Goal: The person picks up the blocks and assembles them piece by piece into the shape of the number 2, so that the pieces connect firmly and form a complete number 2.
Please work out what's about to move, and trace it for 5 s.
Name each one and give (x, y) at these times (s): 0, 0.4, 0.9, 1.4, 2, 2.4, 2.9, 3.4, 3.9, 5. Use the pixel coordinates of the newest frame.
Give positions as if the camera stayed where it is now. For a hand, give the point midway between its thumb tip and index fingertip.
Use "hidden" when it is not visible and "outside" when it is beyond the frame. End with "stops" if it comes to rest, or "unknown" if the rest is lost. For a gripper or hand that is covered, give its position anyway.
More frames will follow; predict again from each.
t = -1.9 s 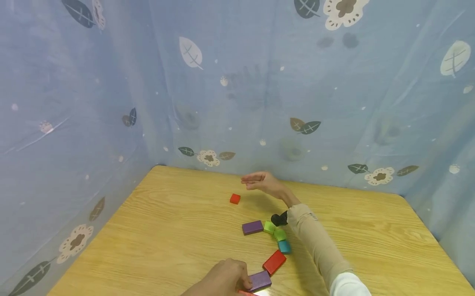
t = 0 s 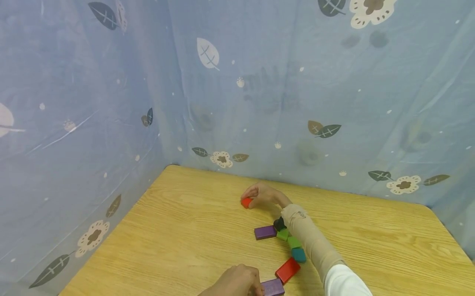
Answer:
small red square block: (246, 202) (255, 190) (260, 188) (258, 194) (255, 201) (252, 209) (249, 220) (248, 227) (249, 233) (251, 239)
right hand: (248, 203) (254, 192) (258, 189) (256, 195) (253, 204) (250, 212) (248, 223) (247, 231) (249, 237) (251, 244)

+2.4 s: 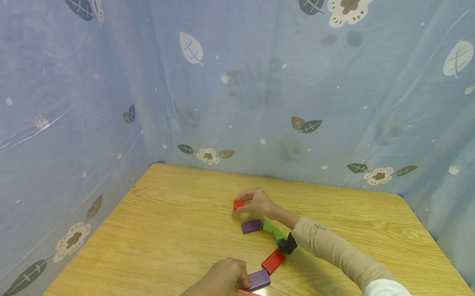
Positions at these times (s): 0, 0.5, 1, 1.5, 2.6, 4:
small red square block: (238, 205) (235, 215) (235, 222) (236, 228) (238, 234) (238, 234)
right hand: (236, 208) (235, 218) (234, 226) (236, 232) (238, 238) unknown

